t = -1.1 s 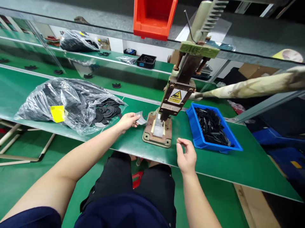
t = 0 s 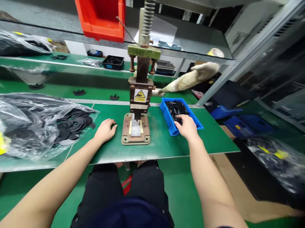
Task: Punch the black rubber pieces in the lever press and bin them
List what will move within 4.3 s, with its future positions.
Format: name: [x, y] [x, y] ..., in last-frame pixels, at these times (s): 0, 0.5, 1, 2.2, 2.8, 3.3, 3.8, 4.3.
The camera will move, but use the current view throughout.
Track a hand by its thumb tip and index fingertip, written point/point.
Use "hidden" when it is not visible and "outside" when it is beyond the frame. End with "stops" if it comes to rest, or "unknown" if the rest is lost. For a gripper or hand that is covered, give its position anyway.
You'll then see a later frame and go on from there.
narrow black plastic clip: hidden hidden hidden [130, 155] [132, 155] [131, 146] [129, 145] [133, 124]
left hand: [117, 126]/[117, 125] [119, 131]/[118, 130] [119, 130]/[118, 129] [132, 160]/[133, 151] [134, 159]/[135, 152] [126, 146]/[124, 144] [128, 146]/[129, 144] [130, 124]/[134, 124]
right hand: [174, 123]/[175, 120] [173, 121]/[176, 119] [170, 119]/[174, 118] [139, 157]/[141, 139] [139, 158]/[141, 140] [141, 151]/[140, 139] [135, 149]/[134, 145] [214, 77]/[185, 64]

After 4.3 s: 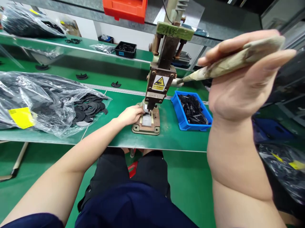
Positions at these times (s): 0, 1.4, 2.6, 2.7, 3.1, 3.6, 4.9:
tape-wrapped press lever: [229, 63] [181, 106] [181, 106] [182, 105] [182, 105] [182, 105] [181, 103]
curved black rubber piece: hidden [98, 103] [118, 114] [120, 111] [141, 111] [145, 114] [145, 112]
left hand: [142, 113]/[145, 114] [102, 107]/[98, 102] [120, 113]/[118, 114] [123, 112]/[119, 112] [143, 111]/[138, 111] [149, 112]/[143, 111] [94, 105]/[102, 100]
right hand: [283, 54]/[235, 41] [176, 129]/[178, 132] stops

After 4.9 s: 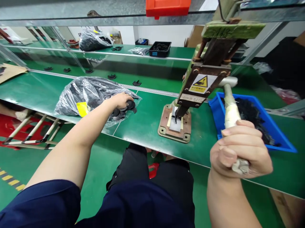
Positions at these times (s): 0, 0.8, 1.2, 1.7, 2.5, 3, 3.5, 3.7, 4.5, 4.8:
tape-wrapped press lever: [232, 114] [230, 116] [230, 116] [230, 116] [264, 107] outside stops
narrow black plastic clip: [176, 117] [176, 117] [176, 117] [176, 117] [176, 118] [169, 136] [173, 153] [172, 151] [171, 146] [152, 91]
curved black rubber piece: [175, 117] [175, 117] [175, 117] [175, 117] [175, 117] [162, 137] [166, 153] [167, 152] [168, 145] [151, 93]
curved black rubber piece: [130, 104] [160, 112] [169, 115] [170, 116] [169, 118] [153, 134] [157, 152] [158, 149] [163, 146] [151, 92]
left hand: [127, 105]/[133, 101] [164, 115]/[160, 114] [173, 115]/[167, 116] [174, 116]/[167, 115] [175, 116]/[167, 117] [167, 131]/[158, 131] [173, 144]/[165, 143] [171, 143]/[164, 140] [164, 136]/[159, 137] [150, 93]/[148, 96]
right hand: [225, 149]/[223, 151] [224, 149]/[225, 153] [225, 149]/[226, 153] [224, 149]/[226, 154] [291, 127]/outside [170, 139]/[172, 133] [169, 148]/[170, 145] [172, 149]/[172, 144] [174, 151]/[174, 145] [188, 160]/[185, 156]

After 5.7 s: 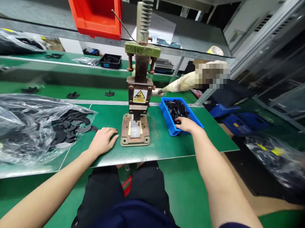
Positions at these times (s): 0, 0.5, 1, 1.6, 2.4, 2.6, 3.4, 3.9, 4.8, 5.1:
tape-wrapped press lever: [188, 80] [188, 80] [188, 80] [188, 80] [188, 80] [188, 80] [188, 80] [163, 113] [161, 116] [161, 115]
narrow black plastic clip: hidden hidden [173, 129] [135, 158] [136, 152] [137, 150] [132, 124] stops
curved black rubber piece: hidden hidden hidden hidden hidden hidden hidden hidden [81, 125] [108, 124]
left hand: [118, 136]/[118, 133] [118, 136]/[117, 134] [119, 135]/[118, 132] [137, 162]/[138, 157] [139, 160]/[135, 155] [139, 157]/[136, 154] [130, 125]/[131, 125] [131, 125]/[134, 125] [87, 130]/[89, 123] [106, 126]/[106, 123]
right hand: [173, 124]/[176, 121] [171, 119]/[174, 117] [175, 126]/[172, 127] [143, 153]/[140, 154] [139, 156]/[138, 149] [139, 154]/[138, 146] [201, 101]/[197, 82] [163, 131]/[167, 136] [158, 140]/[161, 144] [159, 140]/[159, 142]

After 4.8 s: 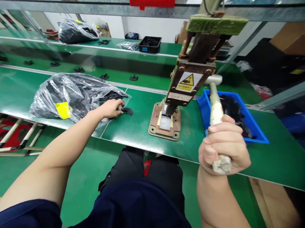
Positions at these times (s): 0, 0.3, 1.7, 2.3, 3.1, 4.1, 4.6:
curved black rubber piece: [119, 107] [141, 111] [163, 116] stops
curved black rubber piece: [129, 111] [129, 111] [129, 111] [131, 110] [148, 109] [160, 113] [159, 114]
left hand: [123, 112]/[125, 106] [139, 113]/[139, 109] [169, 115]/[166, 115] [129, 111]/[133, 108] [153, 112]/[150, 113] [165, 114]/[158, 112] [165, 114]/[159, 114]

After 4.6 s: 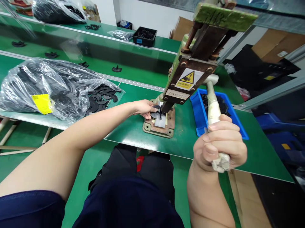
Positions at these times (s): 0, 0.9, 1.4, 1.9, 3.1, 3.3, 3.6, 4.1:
tape-wrapped press lever: [214, 113] [286, 66] stops
narrow black plastic clip: [161, 114] [162, 131] [166, 141] [159, 146] [142, 75] stops
curved black rubber piece: [161, 113] [160, 130] [161, 139] [156, 145] [142, 77] stops
curved black rubber piece: [155, 111] [143, 132] [147, 146] [149, 157] [142, 77] stops
left hand: [160, 111]/[154, 111] [160, 126]/[150, 126] [164, 134]/[152, 133] [160, 137]/[147, 141] [143, 87]/[140, 88] [142, 93]/[140, 93] [143, 101]/[140, 100] [143, 102]/[141, 102]
right hand: [209, 143]/[208, 147] [158, 135]/[162, 128] [160, 138]/[160, 136] [158, 145]/[158, 142] unknown

